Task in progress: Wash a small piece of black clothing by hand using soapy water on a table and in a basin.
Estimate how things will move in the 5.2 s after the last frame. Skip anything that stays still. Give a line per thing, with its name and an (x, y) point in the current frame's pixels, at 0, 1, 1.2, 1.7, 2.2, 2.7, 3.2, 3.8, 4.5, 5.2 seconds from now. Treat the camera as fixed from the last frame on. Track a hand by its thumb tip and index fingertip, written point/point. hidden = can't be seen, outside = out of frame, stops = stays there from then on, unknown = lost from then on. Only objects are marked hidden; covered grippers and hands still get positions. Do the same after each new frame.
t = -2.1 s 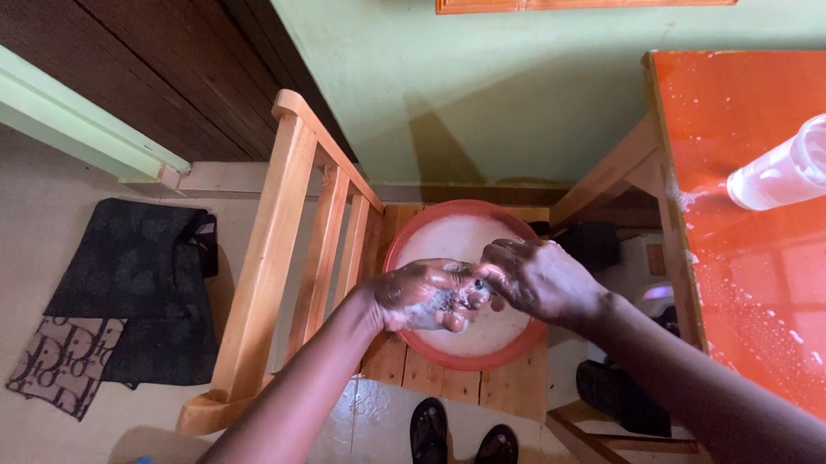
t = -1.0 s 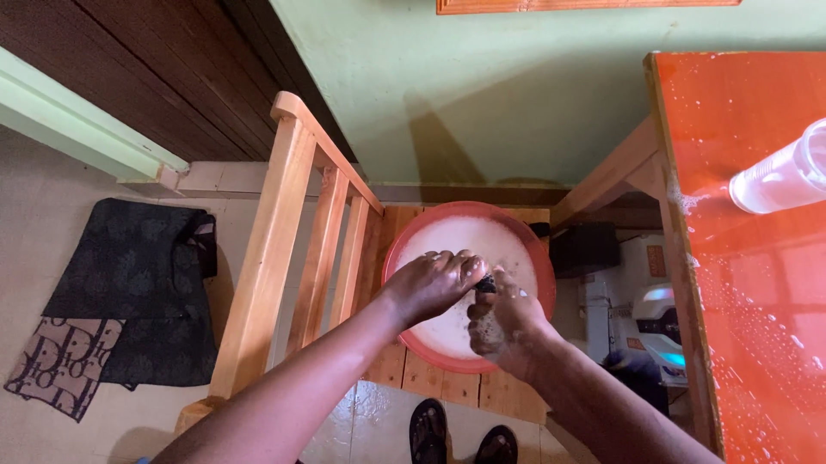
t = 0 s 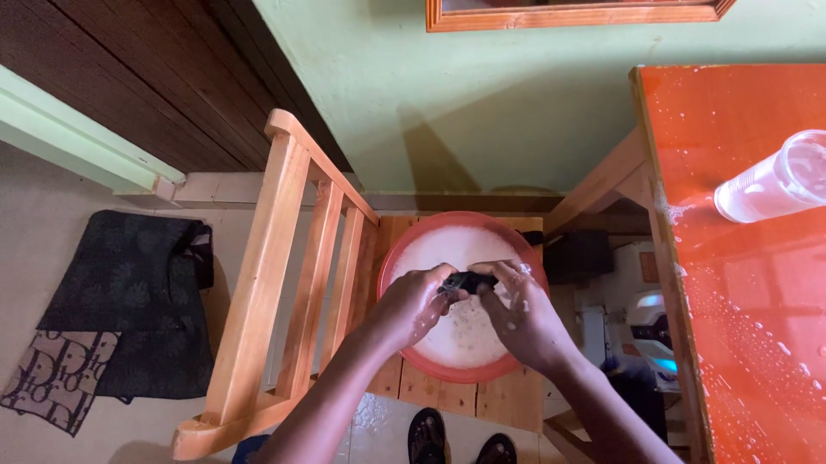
small black cloth: (467, 281) (559, 245) (632, 226) (824, 235) outside outside outside outside outside outside
left hand: (452, 297)/(457, 291) (541, 230)/(526, 238) (597, 210)/(564, 217) (691, 103)/(710, 155) outside outside outside (729, 153)/(751, 169) (738, 191)/(743, 181) (738, 186)/(738, 187)
right hand: (484, 285)/(477, 267) (602, 223)/(590, 232) (726, 180)/(698, 191) outside outside outside outside outside outside outside

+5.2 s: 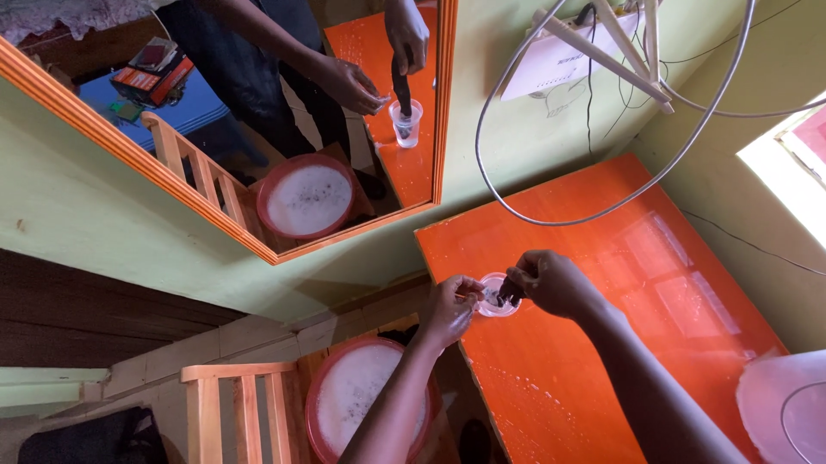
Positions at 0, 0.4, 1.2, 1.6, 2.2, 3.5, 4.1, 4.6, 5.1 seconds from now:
small black cloth: (508, 290) (497, 292) (494, 289) (490, 291) (490, 292) (485, 292) (492, 283) (500, 277) (499, 279)
left hand: (474, 294)/(478, 291) (472, 294)/(477, 289) (477, 298)/(480, 294) (475, 300)/(471, 288) (478, 305)/(472, 292) (476, 305)/(474, 298) (472, 279)/(470, 275) (486, 264)/(499, 274) (497, 273)/(505, 274)
right hand: (508, 272)/(518, 285) (504, 291)/(509, 286) (500, 295)/(506, 276) (506, 291)/(504, 278) (500, 288)/(505, 284) (487, 299)/(485, 291) (504, 281)/(501, 274) (511, 266)/(506, 275) (502, 266)/(500, 269)

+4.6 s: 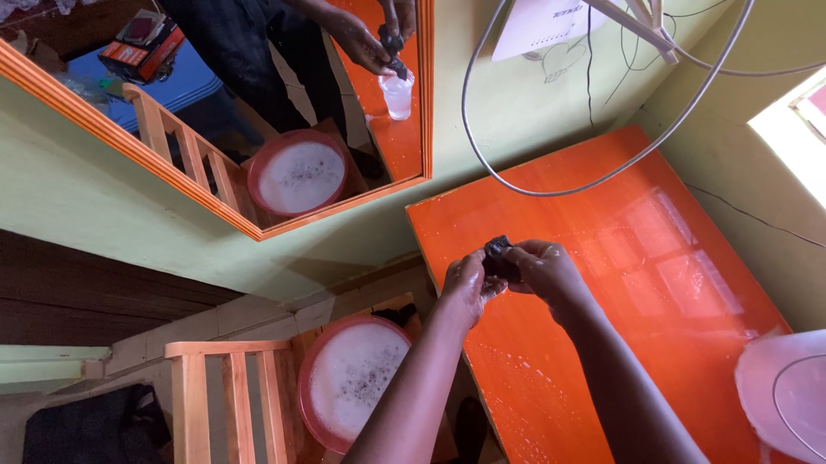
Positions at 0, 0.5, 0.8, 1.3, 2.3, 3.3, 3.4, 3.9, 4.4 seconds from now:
small black cloth: (499, 259) (498, 262) (499, 262) (497, 270) (490, 267) (535, 233) (544, 237) (563, 275) (589, 288)
left hand: (486, 247)/(498, 257) (496, 255)/(505, 256) (502, 254)/(504, 249) (495, 260)/(479, 252) (485, 284)/(471, 273) (523, 229)/(524, 230) (528, 235)/(529, 237) (556, 263)/(543, 274) (577, 262)/(572, 275)
right hand: (510, 248)/(505, 257) (499, 247)/(499, 251) (504, 236)/(494, 243) (514, 216)/(500, 238) (510, 213)/(497, 242) (543, 226)/(537, 218) (550, 229)/(545, 222) (567, 272)/(562, 260) (595, 296)/(591, 280)

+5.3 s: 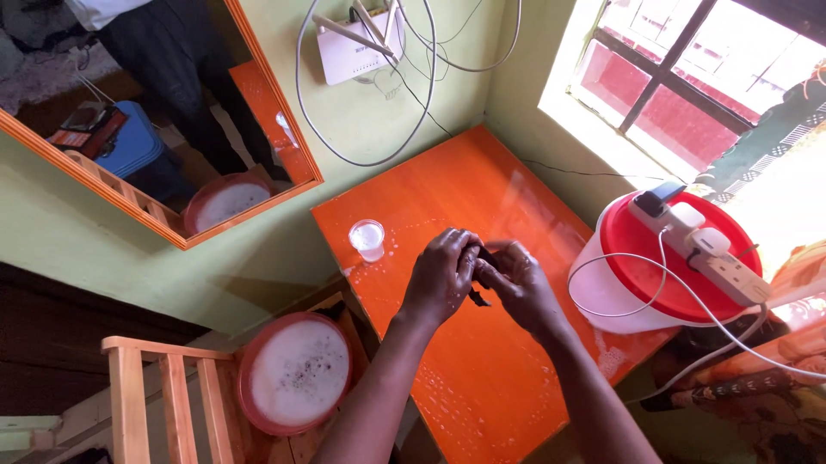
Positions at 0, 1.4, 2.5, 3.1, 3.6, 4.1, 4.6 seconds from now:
small black cloth: (480, 266) (458, 252) (468, 294) (471, 301) (460, 306) (466, 291) (482, 260)
left hand: (474, 246)/(472, 246) (451, 239)/(457, 247) (464, 262)/(462, 272) (466, 262)/(467, 278) (455, 257)/(458, 264) (470, 271)/(456, 279) (454, 243)/(446, 246)
right hand: (482, 262)/(483, 254) (476, 256)/(481, 254) (479, 267)/(484, 270) (476, 275)/(485, 268) (473, 296)/(488, 261) (482, 277)/(483, 279) (498, 254)/(503, 258)

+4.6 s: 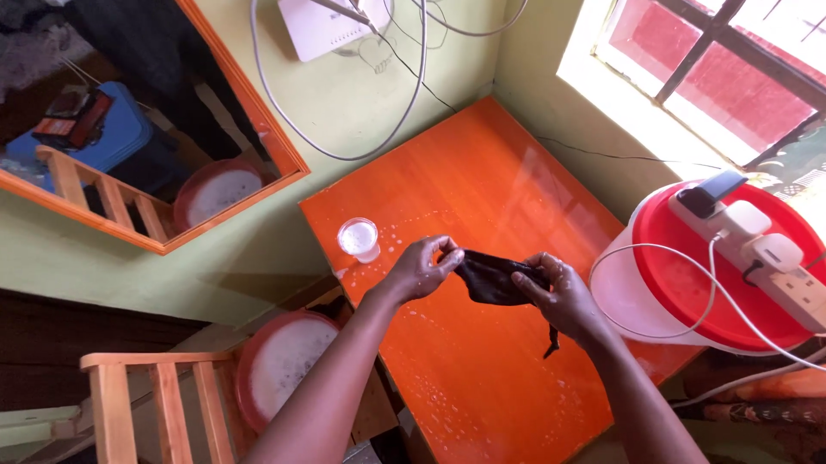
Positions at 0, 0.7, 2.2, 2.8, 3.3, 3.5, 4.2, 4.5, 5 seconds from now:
small black cloth: (497, 280) (512, 280) (518, 277) (533, 233) (487, 219) (512, 238) (524, 233) (486, 217) (406, 219)
left hand: (463, 259)/(453, 262) (457, 271)/(466, 265) (506, 226)/(490, 218) (399, 169)/(396, 168) (343, 178)/(354, 184) (332, 193)/(345, 197) (367, 260)/(355, 202) (366, 272)/(352, 210) (358, 266)/(347, 229)
right hand: (516, 274)/(522, 276) (550, 290)/(552, 284) (490, 283)/(494, 255) (496, 219)/(528, 193) (454, 216)/(476, 181) (483, 232)/(507, 203) (490, 209)/(531, 188) (448, 209)/(482, 178) (375, 220)/(393, 187)

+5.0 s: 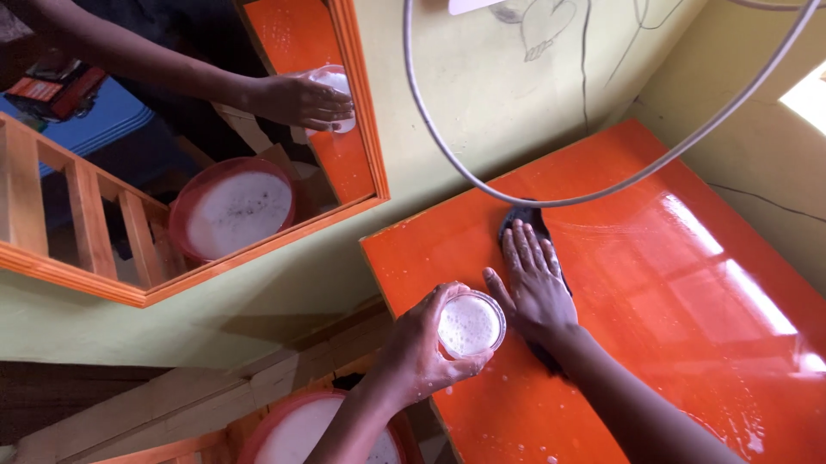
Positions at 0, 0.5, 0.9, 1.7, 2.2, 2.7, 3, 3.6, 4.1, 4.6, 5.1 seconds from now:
small black cloth: (533, 277) (454, 253) (433, 258) (455, 314) (500, 337) (512, 368) (489, 369) (449, 376) (459, 390) (511, 409) (547, 414)
clear plastic cup: (470, 326) (400, 302) (376, 285) (393, 260) (442, 247) (450, 253) stops
left hand: (488, 357)/(465, 291) (423, 327)/(391, 267) (404, 310)/(367, 251) (421, 275)/(382, 231) (464, 265)/(428, 221) (473, 271)/(436, 224) (458, 307)/(377, 240) (430, 393)/(437, 361) (455, 416)/(455, 380) (491, 437)/(469, 392) outside/(548, 459)
right hand: (487, 274)/(513, 227) (417, 270)/(411, 217) (418, 316)/(387, 260) (460, 383)/(410, 328) (497, 403)/(470, 336) (471, 432)/(484, 350) (449, 436)/(456, 350) outside/(409, 385) (480, 454)/(455, 403) outside/(565, 432) (568, 426)/(602, 378)

